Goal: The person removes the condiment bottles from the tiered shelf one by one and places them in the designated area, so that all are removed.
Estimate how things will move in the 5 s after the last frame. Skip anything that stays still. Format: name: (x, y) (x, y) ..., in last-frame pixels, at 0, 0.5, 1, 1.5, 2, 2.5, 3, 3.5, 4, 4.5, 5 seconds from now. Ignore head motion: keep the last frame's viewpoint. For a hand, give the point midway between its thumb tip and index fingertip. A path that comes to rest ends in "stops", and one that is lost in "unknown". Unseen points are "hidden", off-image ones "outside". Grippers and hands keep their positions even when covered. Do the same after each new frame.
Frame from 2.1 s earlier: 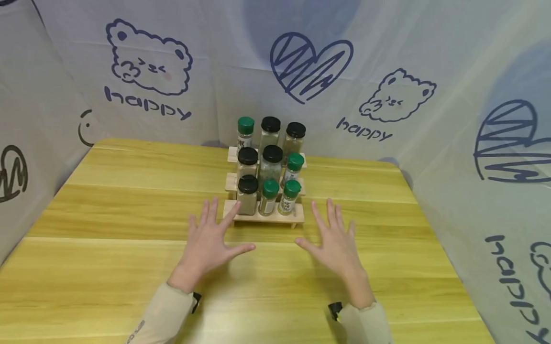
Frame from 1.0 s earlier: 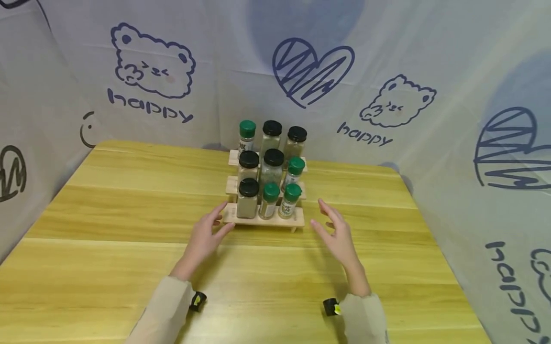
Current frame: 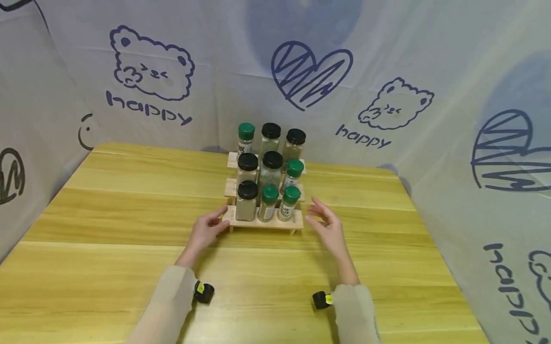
small green-capped spice bottle: (289, 204) (289, 204) (289, 204) (288, 203) (289, 204) (295, 206) (306, 206) (320, 205) (334, 208) (330, 211) (321, 214)
right hand: (307, 206) (298, 202) (294, 196) (293, 194) (290, 194) (296, 195) (307, 195) (321, 197) (334, 200) (330, 203) (321, 206)

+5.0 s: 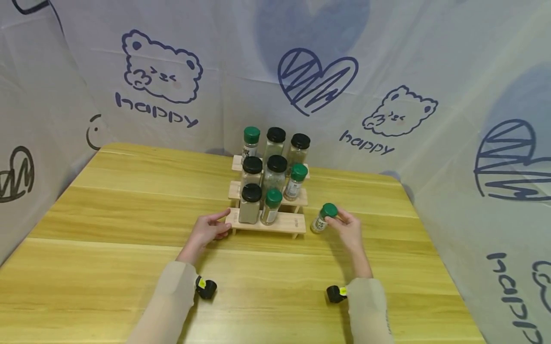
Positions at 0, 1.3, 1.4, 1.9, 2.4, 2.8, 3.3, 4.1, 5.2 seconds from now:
right hand: (324, 210) (328, 207) (329, 206) (325, 200) (304, 200) (289, 199) (279, 197) (271, 198) (282, 198)

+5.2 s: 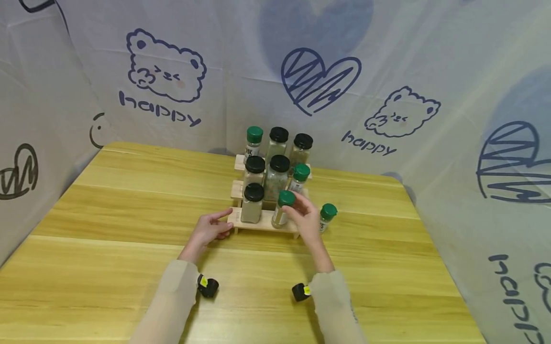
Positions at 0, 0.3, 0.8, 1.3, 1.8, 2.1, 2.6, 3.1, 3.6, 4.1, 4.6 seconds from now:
small green-capped spice bottle: (283, 209) (290, 212) (302, 217) (318, 221) (336, 224) (346, 225) (349, 222) (344, 220) stops
right hand: (284, 198) (292, 200) (303, 206) (319, 210) (336, 214) (346, 215) (349, 212) (342, 209) (343, 209) (347, 210) (351, 206)

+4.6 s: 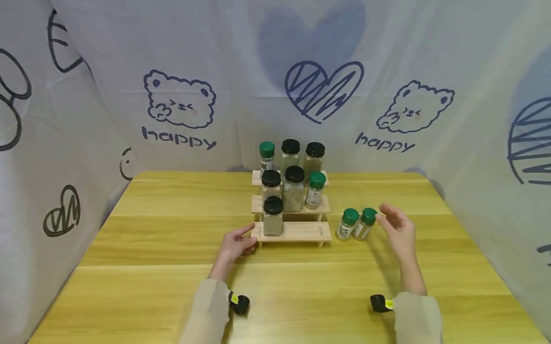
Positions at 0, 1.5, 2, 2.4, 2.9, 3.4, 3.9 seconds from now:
right hand: (372, 208) (300, 210) (285, 210) (278, 208) stops

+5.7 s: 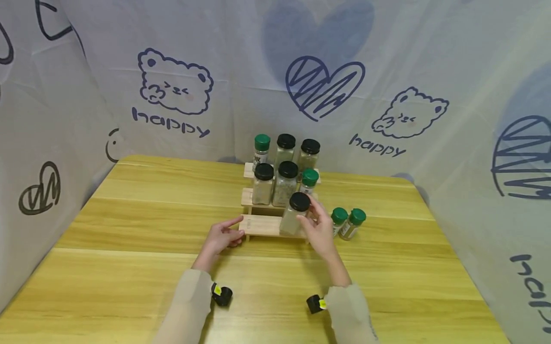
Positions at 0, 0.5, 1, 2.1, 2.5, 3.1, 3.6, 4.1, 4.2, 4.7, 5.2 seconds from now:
black-capped square spice jar: (294, 214) (315, 212) (349, 200) (388, 217) (377, 223) (370, 225) stops
right hand: (299, 204) (320, 200) (354, 191) (390, 208) (381, 214) (372, 215) (370, 214) (381, 206) (381, 204) (367, 197) (343, 188)

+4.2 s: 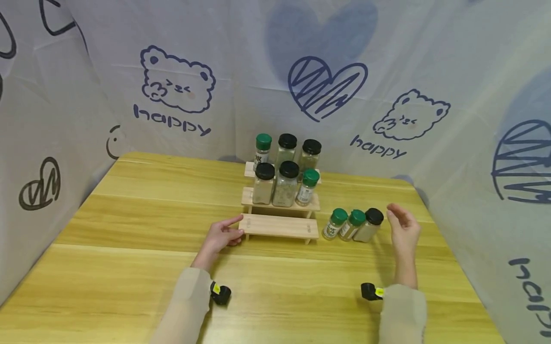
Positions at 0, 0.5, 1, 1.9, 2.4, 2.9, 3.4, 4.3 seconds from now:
green-capped white-label spice bottle: (307, 187) (307, 187) (307, 187) (307, 187) (307, 188) (308, 188) (313, 188) (331, 203)
right hand: (381, 206) (368, 198) (344, 189) (314, 182) (310, 179) (309, 178) (314, 178) (332, 194)

